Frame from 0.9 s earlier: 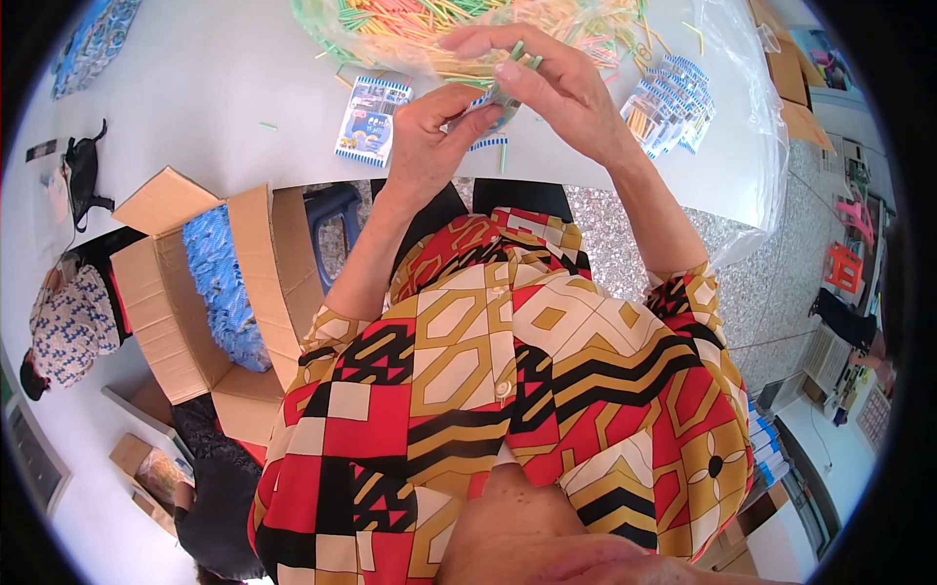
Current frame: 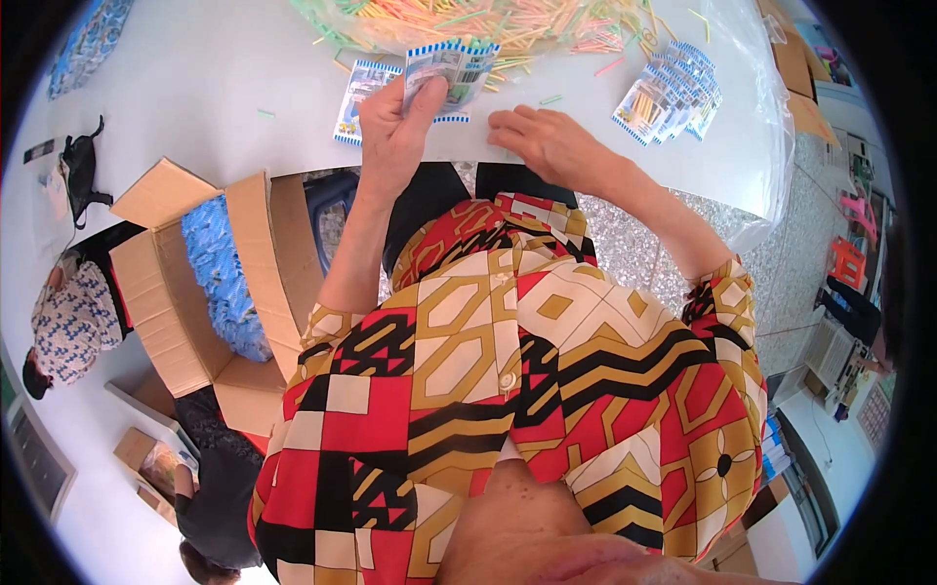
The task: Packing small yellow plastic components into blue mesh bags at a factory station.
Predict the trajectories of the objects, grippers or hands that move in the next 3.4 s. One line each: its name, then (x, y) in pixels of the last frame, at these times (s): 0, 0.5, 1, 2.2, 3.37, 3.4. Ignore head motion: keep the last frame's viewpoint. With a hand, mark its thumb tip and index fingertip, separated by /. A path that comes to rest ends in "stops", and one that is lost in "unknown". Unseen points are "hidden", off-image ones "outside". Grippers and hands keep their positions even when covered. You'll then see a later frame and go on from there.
blue and white plastic packet: (451, 79) (468, 84) (475, 88) (520, 100) (614, 113) (613, 112)
green plastic stick: hidden (535, 74) (524, 45) hidden hidden hidden
left hand: (437, 84)/(449, 75) (454, 93)/(467, 75) (459, 98)/(473, 77) (490, 113)/(498, 100) (590, 123)/(587, 77) (594, 124)/(590, 74)
right hand: (518, 145)/(500, 135) (543, 77)/(531, 57) (590, 59)/(606, 44) (562, 102)/(557, 86) (637, 114)/(645, 109) (642, 111)/(650, 106)

